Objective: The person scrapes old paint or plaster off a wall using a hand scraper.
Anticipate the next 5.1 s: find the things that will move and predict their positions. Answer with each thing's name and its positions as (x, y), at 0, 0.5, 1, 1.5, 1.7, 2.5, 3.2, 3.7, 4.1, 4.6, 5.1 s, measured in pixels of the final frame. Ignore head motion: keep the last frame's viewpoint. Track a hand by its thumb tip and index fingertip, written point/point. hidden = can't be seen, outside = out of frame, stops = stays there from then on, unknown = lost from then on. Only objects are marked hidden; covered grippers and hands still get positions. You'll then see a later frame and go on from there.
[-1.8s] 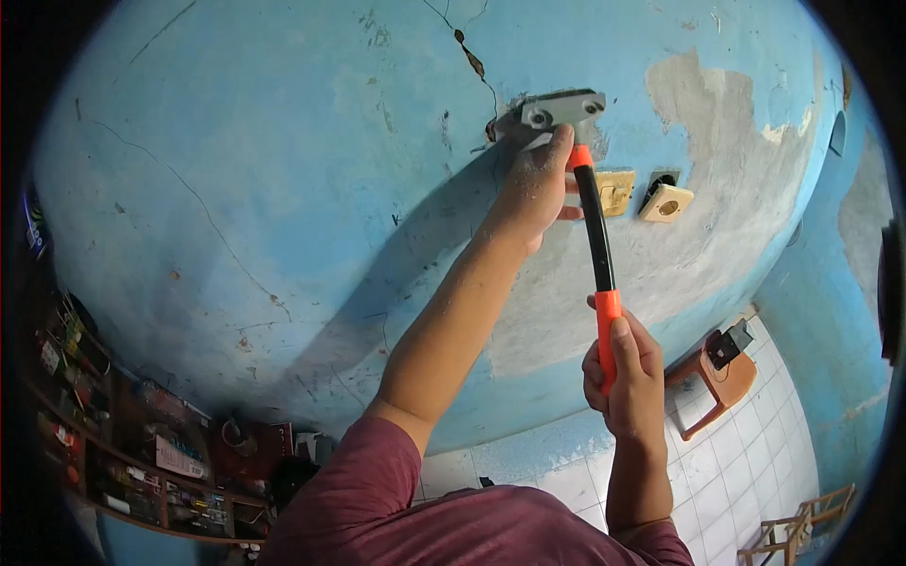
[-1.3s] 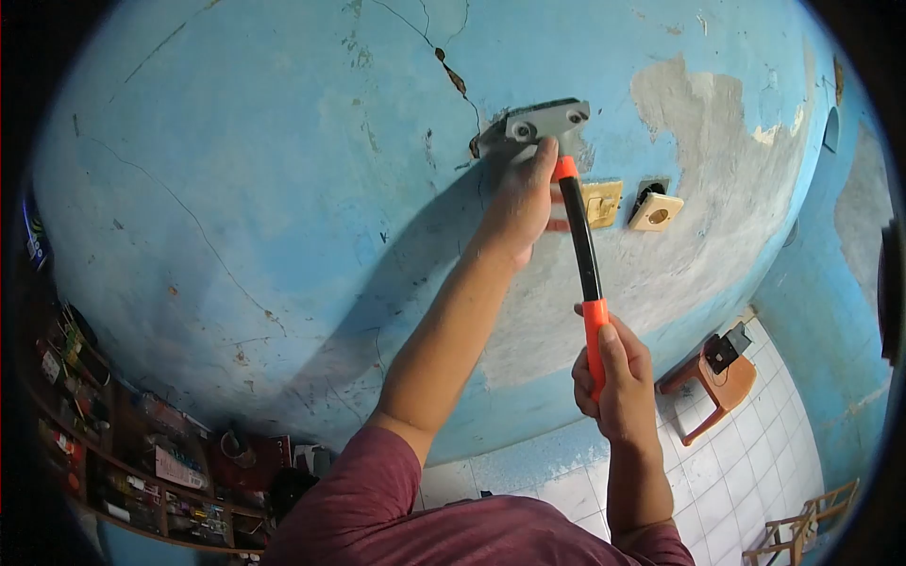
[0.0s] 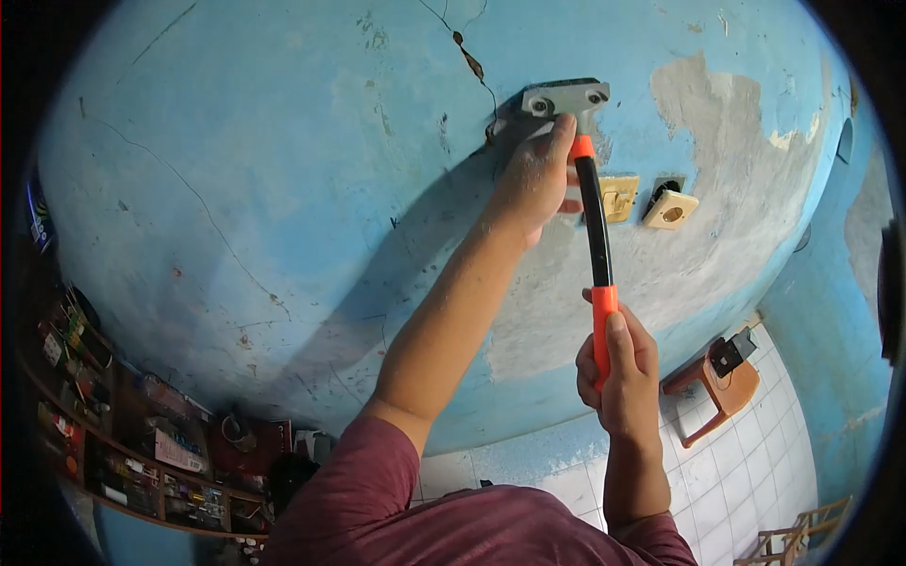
scraper with orange and black handle: (597, 229) (604, 254) (617, 230) (623, 242) (629, 222) (628, 248) (654, 261) (652, 255) (651, 244) (657, 255) (664, 235)
left hand: (567, 121)/(586, 159) (576, 141)/(592, 178) (588, 128)/(603, 160) (593, 141)/(603, 174) (593, 125)/(605, 159) (605, 163)/(609, 186) (646, 196)/(651, 225) (639, 193)/(648, 220) (639, 184)/(653, 216) (644, 186)/(656, 219) (645, 173)/(658, 205)
right hand: (618, 314)/(586, 301) (627, 327)/(596, 315) (640, 311)/(609, 300) (651, 317)/(621, 306) (655, 304)/(622, 292) (653, 323)/(626, 310) (671, 331)/(648, 318) (674, 328)/(647, 321) (669, 325)/(644, 314) (674, 327)/(652, 318) (683, 309)/(662, 300)

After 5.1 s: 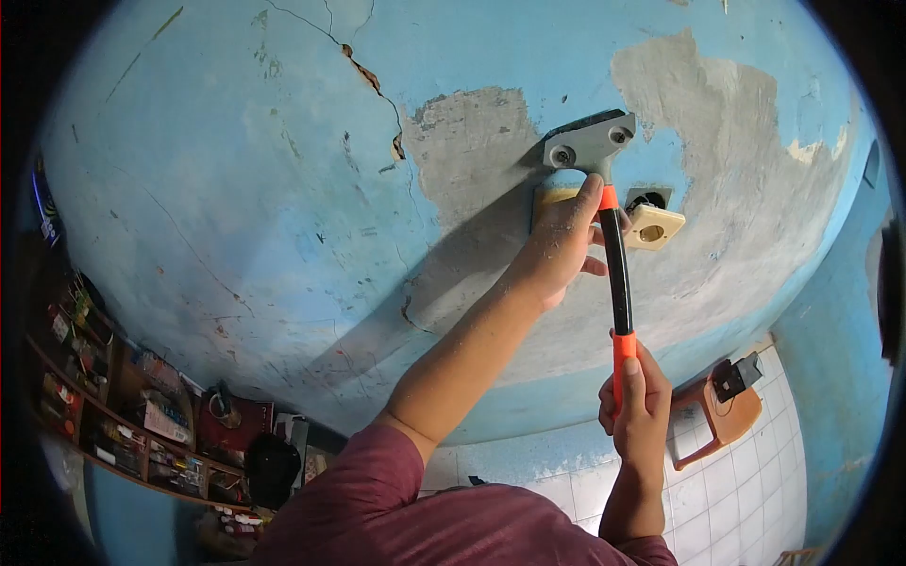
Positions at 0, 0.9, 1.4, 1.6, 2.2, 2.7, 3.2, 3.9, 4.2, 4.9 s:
scraper with orange and black handle: (617, 263) (622, 280) (628, 277) (623, 268) (619, 277) (627, 282) (625, 264) (622, 268) (625, 263) (628, 278)
left hand: (593, 185)/(618, 225) (600, 201)/(618, 231) (602, 190)/(616, 225) (600, 183)/(616, 219) (596, 185)/(610, 216) (599, 186)/(614, 219) (594, 170)/(613, 207) (584, 163)/(606, 207) (590, 162)/(611, 202) (592, 174)/(614, 220)
right hand: (631, 358)/(613, 340) (646, 349)/(609, 340) (658, 349)/(625, 338) (652, 349)/(620, 336) (646, 358)/(613, 344) (652, 356)/(623, 342) (656, 345)/(625, 332) (653, 341)/(620, 329) (657, 342)/(624, 329) (656, 356)/(626, 342)

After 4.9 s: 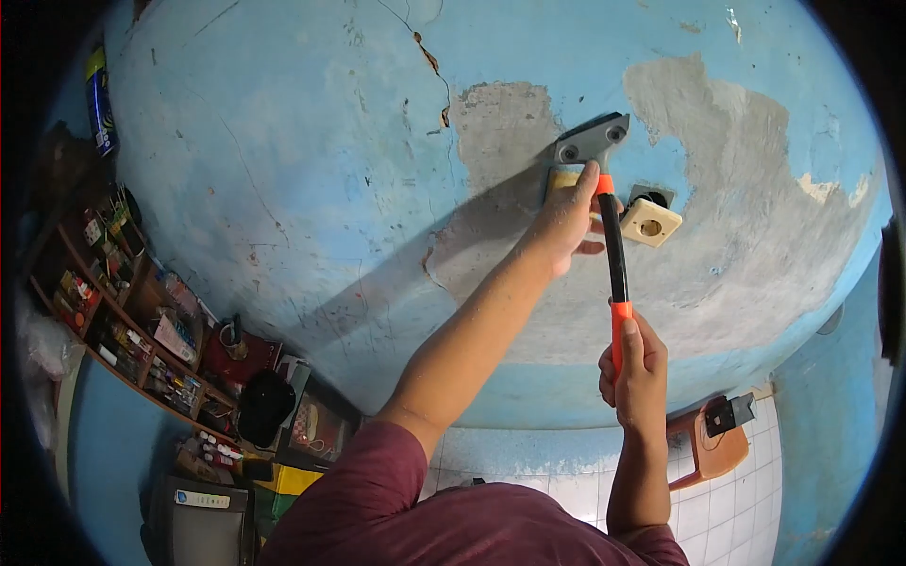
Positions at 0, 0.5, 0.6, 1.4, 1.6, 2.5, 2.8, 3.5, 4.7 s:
scraper with orange and black handle: (614, 246) (607, 202) (612, 235) (606, 216) (608, 226) (599, 206) (598, 206) (603, 228) (561, 265)
left hand: (593, 158)/(611, 200) (578, 124)/(605, 172) (587, 139)/(607, 184) (581, 130)/(603, 179) (586, 134)/(602, 179) (580, 120)/(597, 160) (583, 122)/(601, 161) (593, 153)/(605, 184) (543, 188)/(561, 220)
right hand: (631, 315)/(609, 305) (628, 287)/(604, 278) (630, 302)/(606, 293) (625, 293)/(600, 284) (626, 298)/(599, 289) (615, 290)/(584, 279) (610, 287)/(582, 275) (609, 315)/(614, 296) (574, 345)/(567, 321)

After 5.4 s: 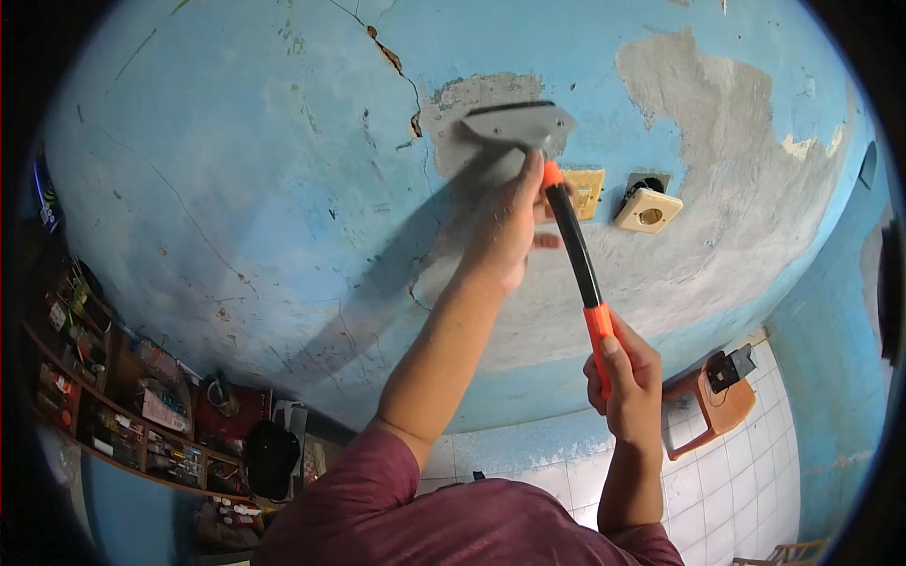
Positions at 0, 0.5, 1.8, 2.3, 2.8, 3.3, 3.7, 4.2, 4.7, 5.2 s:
scraper with orange and black handle: (573, 241) (575, 256) (576, 245) (572, 252) (572, 267) (579, 247) (578, 255) (584, 248) (588, 259) (591, 277)
left hand: (533, 157)/(560, 190) (535, 159)/(556, 189) (536, 151)/(554, 177) (537, 153)/(551, 178) (537, 161)/(553, 184) (535, 141)/(554, 173) (542, 142)/(555, 169) (545, 144)/(556, 169) (549, 160)/(560, 184) (555, 174)/(564, 198)
right hand: (611, 337)/(594, 312) (610, 351)/(590, 322) (610, 343)/(590, 314) (613, 347)/(589, 320) (606, 357)/(585, 326) (614, 344)/(589, 315) (614, 341)/(590, 313) (618, 344)/(593, 316) (623, 346)/(599, 320) (625, 352)/(602, 328)

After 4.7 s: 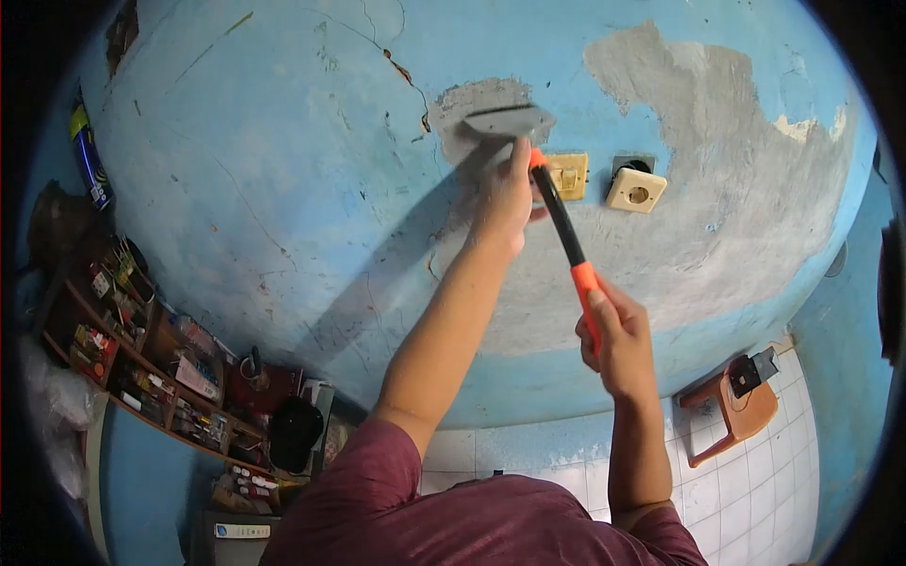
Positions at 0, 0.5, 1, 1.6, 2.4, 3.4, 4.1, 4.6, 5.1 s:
scraper with orange and black handle: (562, 221) (567, 237) (573, 216) (577, 214) (569, 232) (571, 222) (565, 233) (572, 239) (571, 219)
right hand: (594, 292)/(577, 275) (599, 300)/(582, 284) (608, 290)/(589, 275) (615, 282)/(594, 266) (604, 295)/(584, 279) (609, 287)/(590, 271) (601, 303)/(582, 286) (604, 300)/(586, 284) (606, 294)/(588, 279)

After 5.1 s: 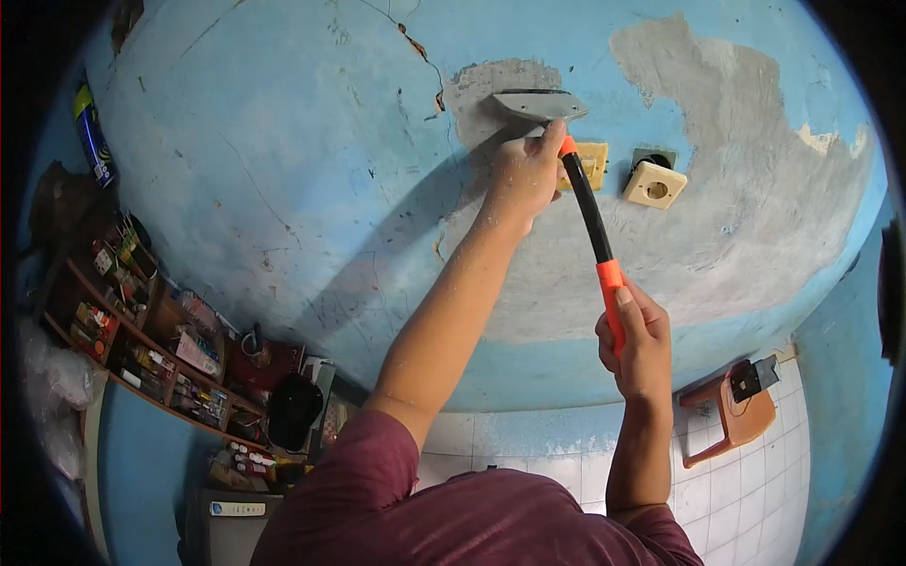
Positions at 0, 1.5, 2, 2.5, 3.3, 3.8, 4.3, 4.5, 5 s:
scraper with orange and black handle: (589, 211) (596, 207) (598, 225) (599, 208) (596, 222) (590, 230) (593, 227) (594, 221) (590, 229)
left hand: (558, 127)/(565, 165) (565, 134)/(568, 158) (570, 136)/(575, 170) (564, 127)/(566, 149) (564, 138)/(569, 167) (567, 144)/(567, 167) (566, 132)/(569, 166) (566, 134)/(567, 163) (562, 149)/(563, 183)
right hand: (620, 292)/(602, 274) (630, 286)/(611, 270) (632, 293)/(613, 276) (631, 288)/(609, 272) (625, 297)/(608, 278) (621, 301)/(603, 283) (626, 294)/(604, 278) (626, 297)/(602, 280) (612, 302)/(621, 271)

